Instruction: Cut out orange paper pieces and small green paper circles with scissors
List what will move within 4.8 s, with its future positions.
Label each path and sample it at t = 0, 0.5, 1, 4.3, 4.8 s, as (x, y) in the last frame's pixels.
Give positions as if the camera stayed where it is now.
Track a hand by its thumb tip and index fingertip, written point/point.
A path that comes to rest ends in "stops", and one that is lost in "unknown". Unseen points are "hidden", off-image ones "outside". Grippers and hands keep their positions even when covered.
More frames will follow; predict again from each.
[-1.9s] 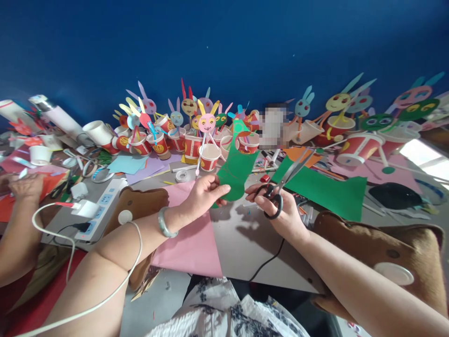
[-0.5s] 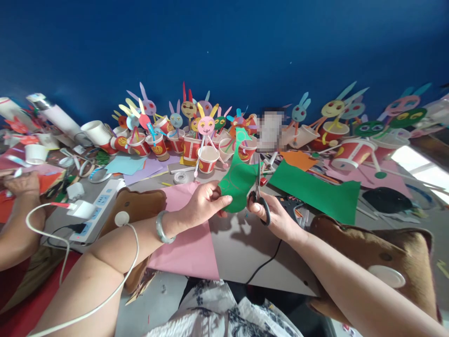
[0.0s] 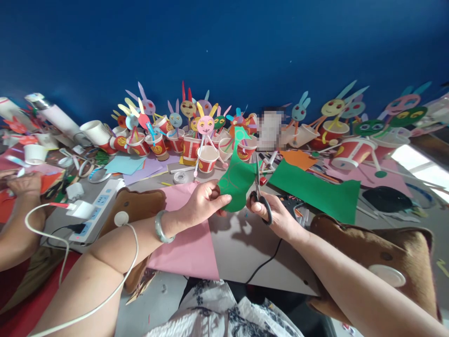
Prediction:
black-handled scissors: (259, 194) (259, 193) (260, 193) (243, 207) (244, 207)
left hand: (235, 196)/(230, 195) (232, 193)/(229, 191) (230, 189)/(222, 191) unknown
right hand: (251, 202)/(255, 209) (251, 202)/(257, 210) (251, 201)/(258, 210) (238, 221)/(239, 226) (239, 221)/(241, 227)

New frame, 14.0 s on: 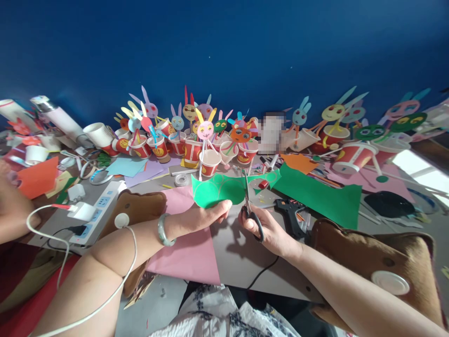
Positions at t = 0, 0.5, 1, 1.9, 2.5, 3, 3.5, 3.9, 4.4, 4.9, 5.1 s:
green paper piece with traced circles: (220, 189) (220, 189) (219, 187) (216, 183) (217, 189) (215, 186) (214, 185) (215, 186) (214, 187) (214, 185) (213, 183)

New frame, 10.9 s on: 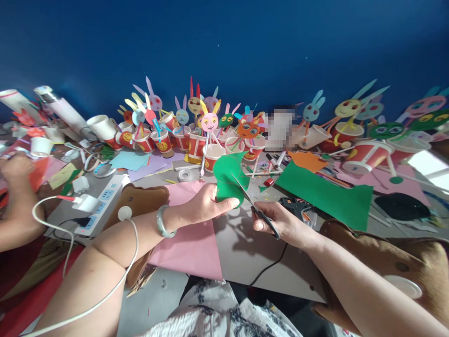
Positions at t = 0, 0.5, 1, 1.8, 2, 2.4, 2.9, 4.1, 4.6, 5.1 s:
green paper piece with traced circles: (230, 178) (234, 181) (234, 179) (242, 176) (242, 176) (242, 176) (245, 177) (249, 178) (252, 179) (253, 181)
right hand: (251, 223)/(264, 223) (248, 224)/(259, 225) (251, 222)/(264, 222) (249, 221)/(253, 223) (251, 221)/(256, 223) (253, 220)/(258, 223) (251, 222)/(254, 225) (255, 222)/(260, 223) stops

